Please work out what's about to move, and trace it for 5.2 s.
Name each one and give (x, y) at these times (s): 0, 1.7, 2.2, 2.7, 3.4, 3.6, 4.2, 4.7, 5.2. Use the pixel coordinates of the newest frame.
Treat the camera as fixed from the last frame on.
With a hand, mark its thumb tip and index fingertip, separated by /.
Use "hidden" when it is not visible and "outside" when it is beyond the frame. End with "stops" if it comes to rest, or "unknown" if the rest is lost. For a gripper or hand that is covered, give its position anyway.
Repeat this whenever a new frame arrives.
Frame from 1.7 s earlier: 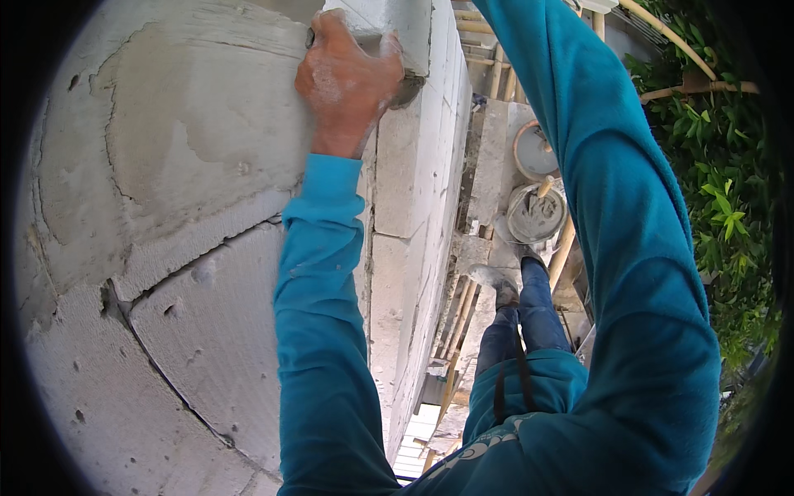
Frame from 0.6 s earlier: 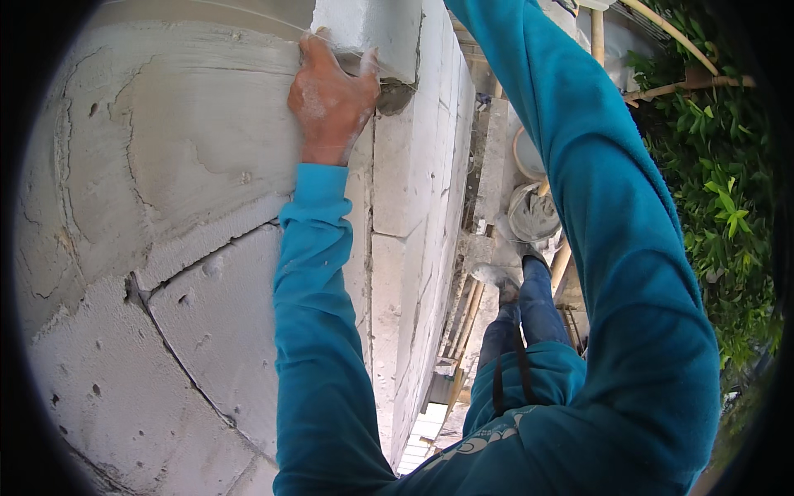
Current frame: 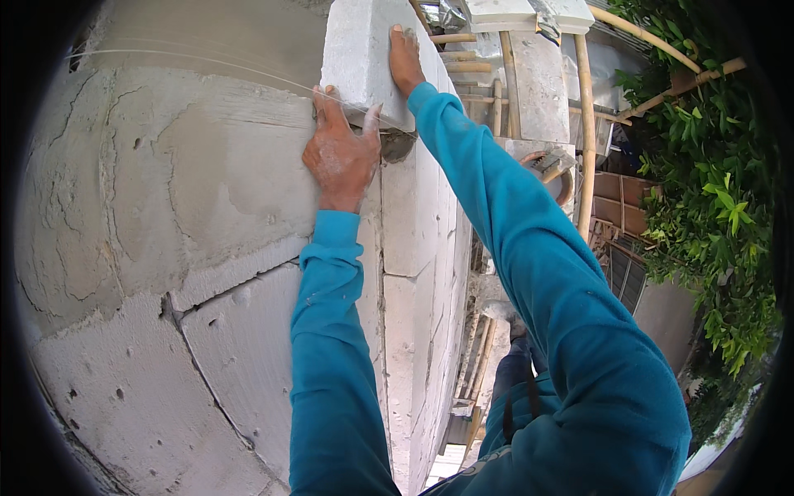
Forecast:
steel trowel with wooden handle: (540, 227) (540, 227) (540, 227) (540, 227) (552, 242) (553, 262) (556, 260) (564, 265) (546, 259)
white concrete block: (368, 60) (361, 95) (391, 117) (360, 77) stops
left hand: (376, 113)/(328, 92) (374, 112)/(331, 91) (369, 107)/(326, 85) (355, 107)/(307, 98) (351, 105)/(305, 93) (359, 104)/(313, 93) (356, 107)/(314, 92) (432, 262)/(400, 243) (485, 376)/(477, 362)
right hand: (394, 32)/(407, 32) (297, 35)/outside (490, 37)/outside (558, 249)/(567, 239) (549, 267)/(550, 266) (558, 282)/(568, 279) (551, 295)/(556, 294) (567, 294)/(575, 290) (548, 280)/(554, 273)

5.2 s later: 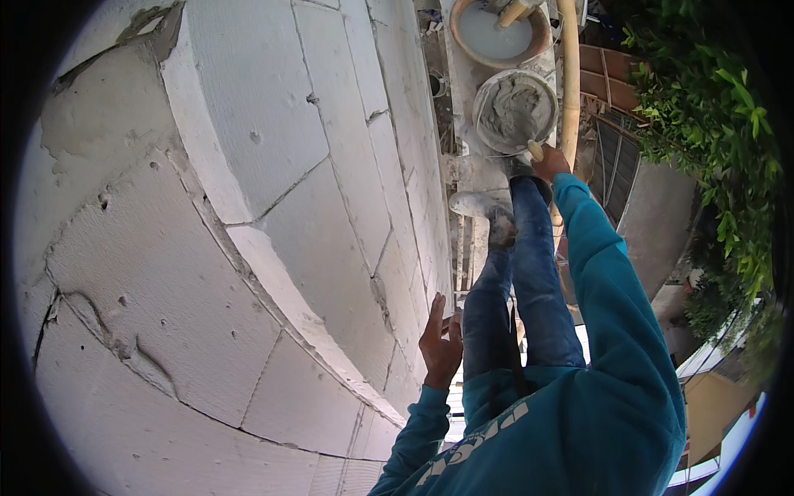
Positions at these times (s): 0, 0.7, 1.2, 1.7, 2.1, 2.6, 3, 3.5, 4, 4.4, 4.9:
steel trowel with wooden handle: (527, 131) (550, 165) (296, 457) hidden hidden (124, 427) (88, 299) (45, 321) (69, 364) (119, 315) (355, 390)
left hand: (455, 319)/(440, 298) (454, 323)/(443, 306) (446, 338)/(436, 329) (458, 371)/(461, 367) (439, 363)/(440, 356) outside/(296, 493) outside unknown
right hand: (535, 161)/(541, 151) (571, 202)/(573, 195) (479, 249)/(485, 239) (308, 346)/(313, 309) (178, 250)/(181, 195) (299, 218)/(313, 199) (250, 188)/(271, 182) (209, 203)/(216, 186) (208, 257)/(208, 232) (234, 259)/(237, 233) (460, 271)/(476, 237)

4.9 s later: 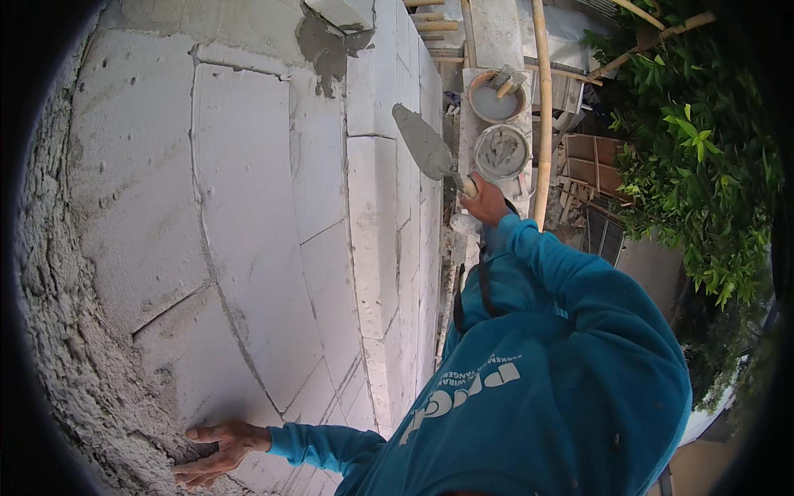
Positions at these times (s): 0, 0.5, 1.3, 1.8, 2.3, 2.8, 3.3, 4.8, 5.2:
steel trowel with wooden handle: (431, 153) (537, 171) (511, 181) (519, 181) (512, 161) (334, 104) (372, 116) (327, 158) (357, 223)
right hand: (461, 197)/(470, 183) (548, 191)/(553, 186) (516, 201)/(522, 197) (521, 209)/(525, 207) (510, 207)/(512, 203) (327, 168)/(347, 146) (385, 152)/(382, 153) (339, 205)/(342, 205) (389, 260)/(391, 255)

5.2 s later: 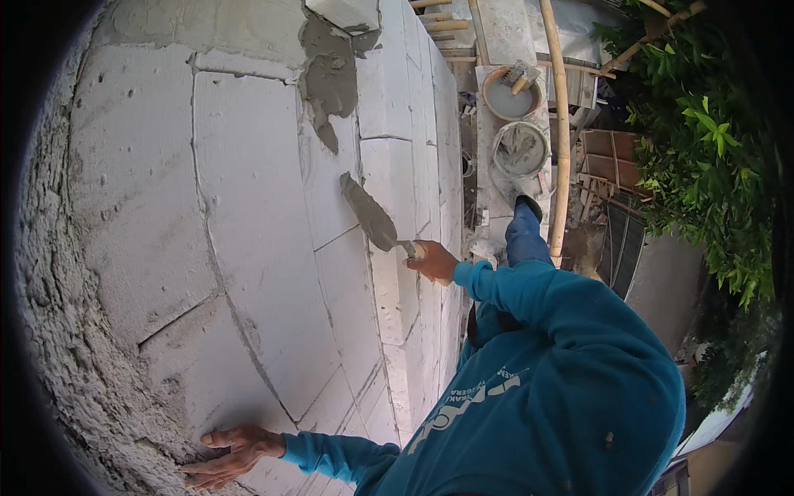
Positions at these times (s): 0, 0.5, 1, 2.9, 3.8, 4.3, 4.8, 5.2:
steel trowel with wooden handle: (376, 223) (562, 170) (528, 179) (352, 166) (344, 175) (349, 199) (355, 187) (347, 260)
right hand: (409, 262)/(411, 256) (568, 195)/(573, 192) (531, 199)/(539, 196) (367, 215)/(377, 215) (360, 220)/(365, 218) (355, 240)/(360, 239) (364, 227)/(372, 226) (359, 306)/(365, 305)

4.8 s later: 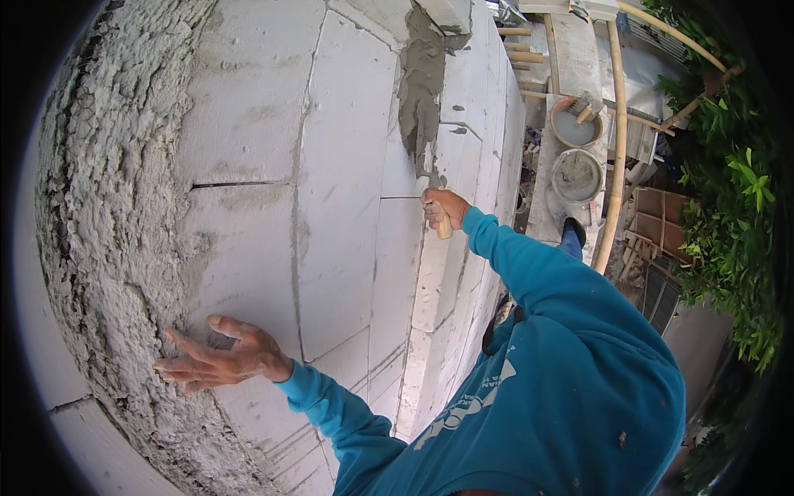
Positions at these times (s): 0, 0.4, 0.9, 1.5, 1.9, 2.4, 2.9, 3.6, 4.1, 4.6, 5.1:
steel trowel with wooden handle: (423, 161) (399, 232) (558, 194) (573, 194) (588, 200) (539, 196) (444, 178) (408, 214) (402, 255) (420, 211) (396, 260)
left hand: (211, 316)/(170, 326) (211, 312)/(169, 320) (206, 337)/(168, 344) (223, 262)/(186, 262) (209, 291)/(169, 299) (209, 317)/(171, 330) (215, 307)/(177, 320) stops
right hand: (424, 200)/(431, 201) (400, 279)/(406, 280) (569, 238)/(576, 228) (576, 212)/(582, 210) (589, 228)/(594, 225) (516, 249)/(532, 230) (449, 227)/(453, 225) (417, 258)/(422, 258) (402, 297)/(408, 296) (422, 245)/(431, 248) (405, 305)/(410, 305)

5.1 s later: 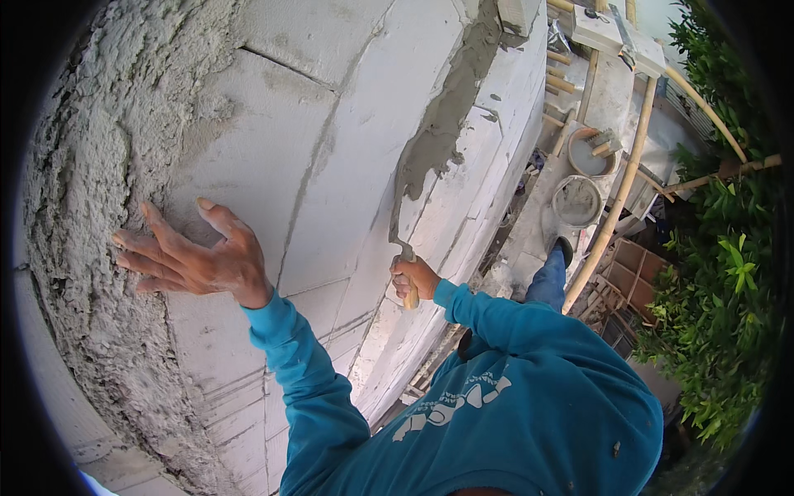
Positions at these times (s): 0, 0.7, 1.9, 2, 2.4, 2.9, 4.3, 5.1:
steel trowel with wooden handle: (396, 221) (433, 159) (444, 205) (430, 228) (389, 250) (383, 260) (492, 178) (595, 217)
left hand: (204, 195)/(151, 197) (206, 191)/(151, 193) (209, 192)/(154, 197) (209, 194)/(154, 200) (204, 201)/(155, 201) (205, 196)/(151, 201) (204, 201)/(158, 205) (219, 204)/(175, 199)
right hand: (392, 269)/(397, 270) (421, 198)/(427, 202) (447, 243)/(453, 246) (433, 267)/(440, 269) (385, 296)/(391, 299) (385, 312)/(391, 312) (507, 216)/(521, 213) (595, 236)/(599, 238)

